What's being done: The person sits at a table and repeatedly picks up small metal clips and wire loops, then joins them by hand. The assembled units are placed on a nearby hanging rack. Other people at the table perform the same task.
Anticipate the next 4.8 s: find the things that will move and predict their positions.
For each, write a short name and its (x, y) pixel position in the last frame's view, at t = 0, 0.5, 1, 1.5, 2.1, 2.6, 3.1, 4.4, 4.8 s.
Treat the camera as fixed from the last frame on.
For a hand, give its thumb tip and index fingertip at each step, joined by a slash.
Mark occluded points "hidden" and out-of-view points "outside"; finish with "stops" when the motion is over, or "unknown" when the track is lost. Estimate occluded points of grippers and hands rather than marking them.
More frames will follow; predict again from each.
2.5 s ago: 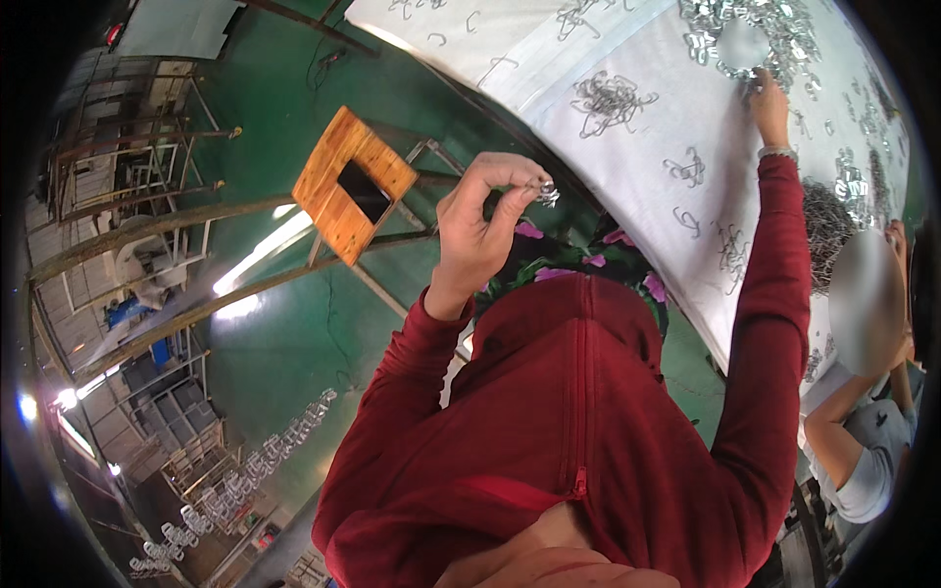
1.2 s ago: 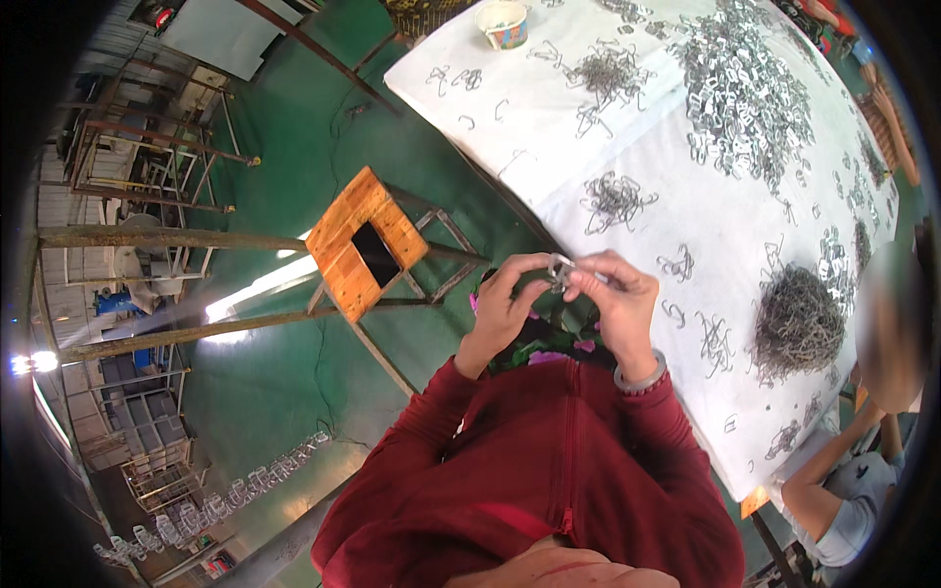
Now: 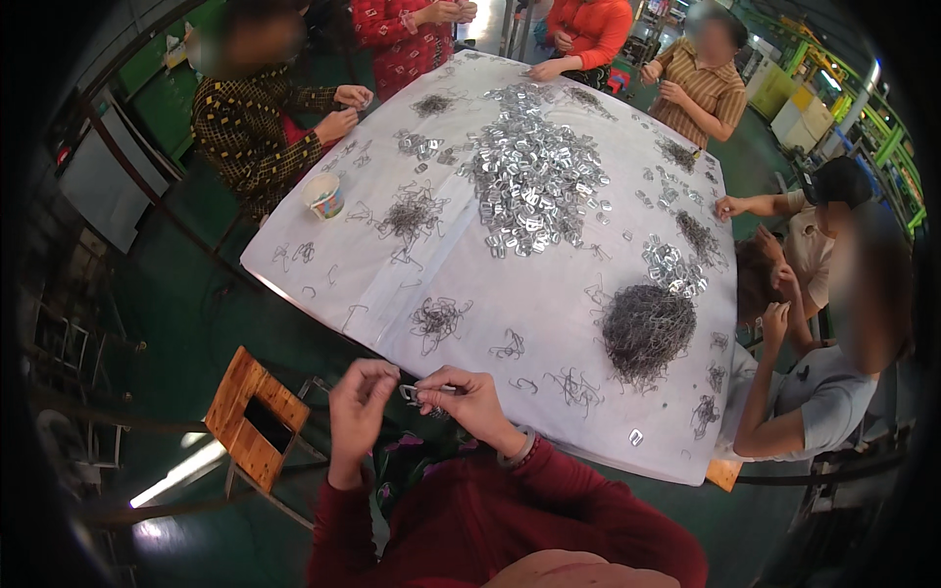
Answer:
long chain of metal buckles and wire hooks: (413, 395) (398, 401) (290, 546) hidden hidden hidden hidden hidden hidden
left hand: (391, 373)/(390, 369) (378, 399)/(382, 394) (150, 520)/(139, 515) unknown
right hand: (423, 395)/(416, 386) (410, 400)/(400, 397) (375, 361)/(364, 359) (380, 347)/(375, 348) (381, 353)/(377, 351) (385, 342)/(383, 341) (382, 351)/(380, 350) (378, 356)/(374, 355) (354, 473)/(347, 470)

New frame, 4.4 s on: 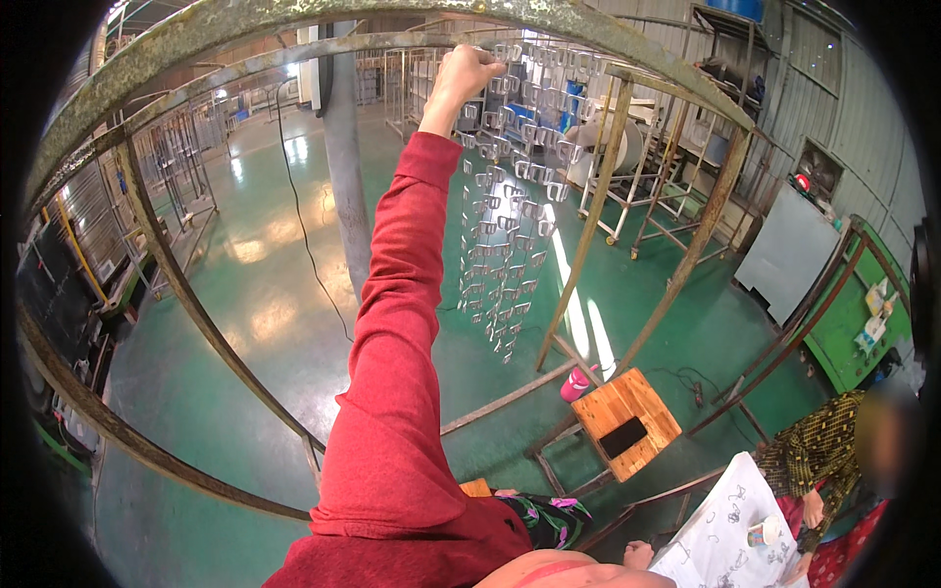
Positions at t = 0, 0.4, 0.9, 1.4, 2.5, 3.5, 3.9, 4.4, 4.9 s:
short chain of metal buckles and wire hooks: hidden hidden hidden hidden outside outside outside (627, 581) outside
left hand: (504, 68)/(496, 62) (508, 278)/(525, 251) (686, 584)/(688, 583) (685, 579)/(685, 577) (657, 571)/(657, 571) outside outside (633, 577)/(636, 577) (632, 585)/(644, 582)
right hand: (629, 548)/(631, 545) (591, 512)/(591, 504) outside outside outside outside outside outside outside

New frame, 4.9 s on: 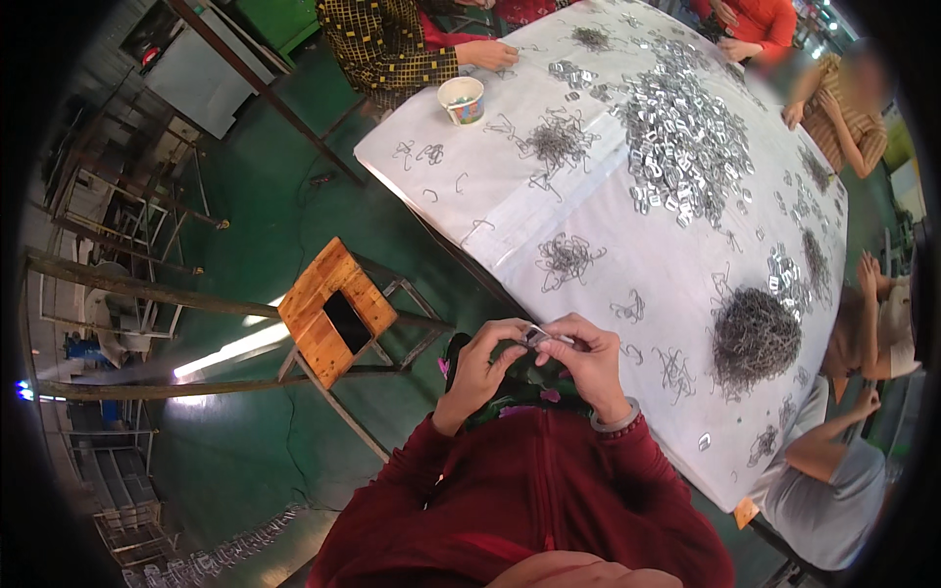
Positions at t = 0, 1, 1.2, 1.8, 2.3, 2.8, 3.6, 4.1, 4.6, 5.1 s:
short chain of metal buckles and wire hooks: (532, 338) (536, 361) (531, 358) (549, 338) (529, 347) (508, 359) (532, 337) (530, 329) (523, 337) (549, 329)
left hand: (523, 345)/(519, 329) (510, 200)/(510, 199) (520, 226)/(516, 224) (541, 342)/(543, 334) (515, 345)/(518, 341) (495, 349)/(498, 345) (526, 349)/(529, 339) (532, 210)/(537, 203) (519, 238)/(519, 233) (536, 332)/(537, 327)
right hand: (544, 346)/(540, 332) (546, 366)/(538, 353) (542, 363)/(536, 348) (551, 342)/(551, 331) (653, 254)/(653, 236) (660, 236)/(657, 222) (547, 339)/(544, 328) (543, 341)/(538, 329) (535, 343)/(530, 330) (549, 337)/(550, 326)

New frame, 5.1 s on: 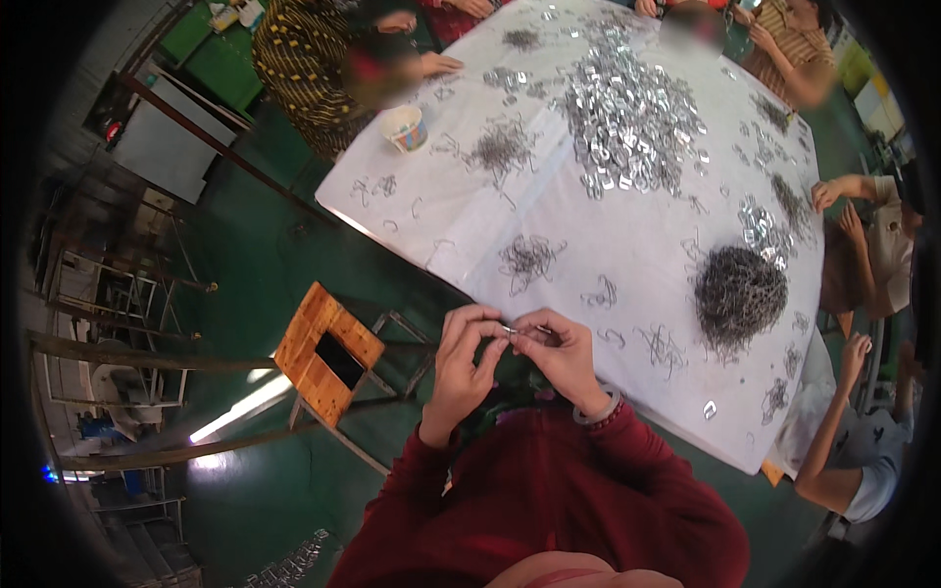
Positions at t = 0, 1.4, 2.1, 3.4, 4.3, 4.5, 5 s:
short chain of metal buckles and wire hooks: (510, 332) (490, 368) (497, 344) (487, 372) (478, 347) (482, 358) (503, 347)
left hand: (498, 338)/(496, 333) (484, 353)/(485, 351) (496, 359)/(494, 351) (468, 270)/(470, 267) (468, 350)/(468, 345) (466, 356)/(465, 352) (475, 353)/(472, 350)
right hand: (513, 340)/(512, 329) (546, 285)/(539, 274) (508, 348)/(504, 336) (496, 370)/(489, 364) (485, 354)/(480, 348) (529, 305)/(523, 288) (635, 162)/(653, 152)

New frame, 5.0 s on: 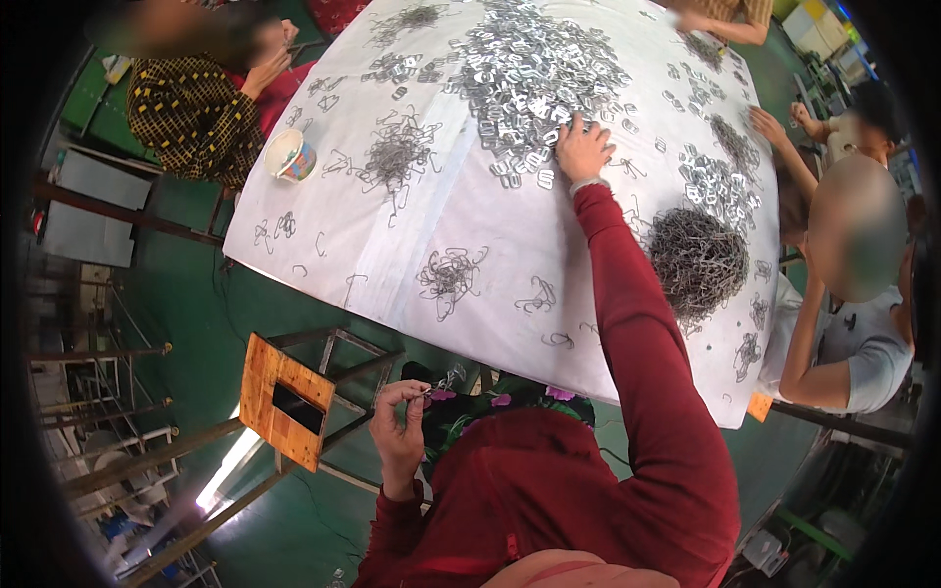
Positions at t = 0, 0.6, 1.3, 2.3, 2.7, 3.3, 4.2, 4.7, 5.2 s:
short chain of metal buckles and wire hooks: (445, 382) (431, 409) (436, 411) (450, 413) (465, 402) (471, 391) (464, 420) (462, 424) (452, 427)
left hand: (419, 395)/(414, 394) (408, 412)/(406, 410) (418, 413)/(416, 411) (406, 384)/(399, 362) (581, 237)/(585, 229) (353, 149)/(347, 144) (391, 216)/(385, 216) (444, 259)/(444, 251) (445, 218)/(437, 216)
right hand: (560, 128)/(579, 114) (588, 172)/(591, 149) (602, 212)/(605, 209) (472, 421)/(458, 416) (476, 412)/(467, 409) (482, 389)/(474, 385) (477, 413)/(469, 412) (476, 423)/(468, 423) (466, 427)/(458, 425)

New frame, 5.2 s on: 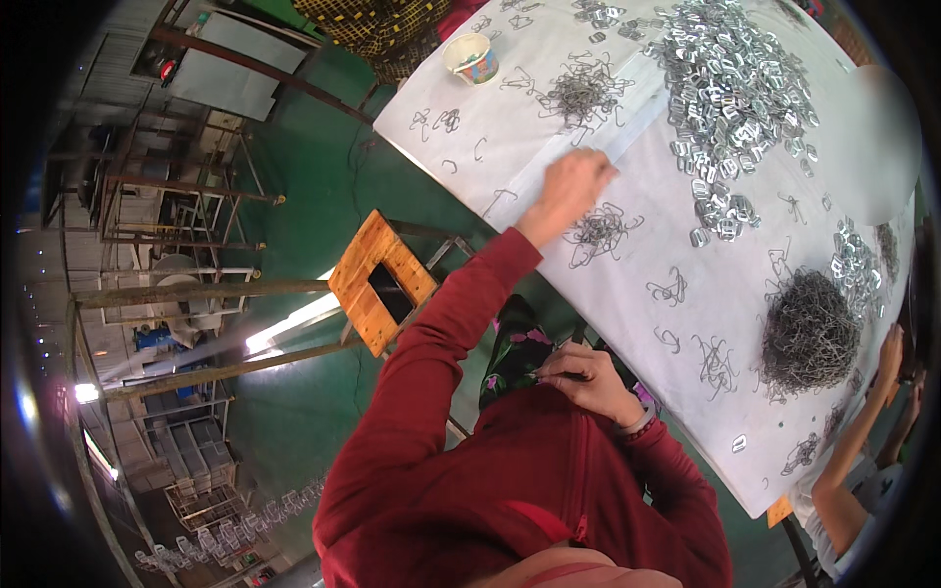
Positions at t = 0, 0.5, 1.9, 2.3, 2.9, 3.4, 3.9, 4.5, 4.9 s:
short chain of metal buckles and wire hooks: (535, 375) (540, 357) (555, 332) (563, 341) (565, 342) (549, 329) (557, 342) (544, 357) (538, 363)
silver metal buckle: (700, 237) (700, 237) (700, 237) (700, 231) (580, 305) (548, 330) (554, 346) (537, 360) (532, 366)
left hand: (611, 173)/(604, 169) (573, 157)/(570, 155) (547, 330)/(550, 327) (545, 339)/(549, 334) (557, 334)/(557, 331) (549, 338)/(547, 329) (570, 130)/(573, 123) (543, 147)/(544, 143) (535, 145)/(530, 142)
right hand: (548, 381)/(542, 375) (542, 372)/(536, 365) (559, 343)/(558, 327) (704, 231)/(719, 250) (588, 308)/(582, 293) (561, 341)/(559, 328) (572, 353)/(565, 345) (559, 367)/(551, 360) (554, 369)/(548, 362)

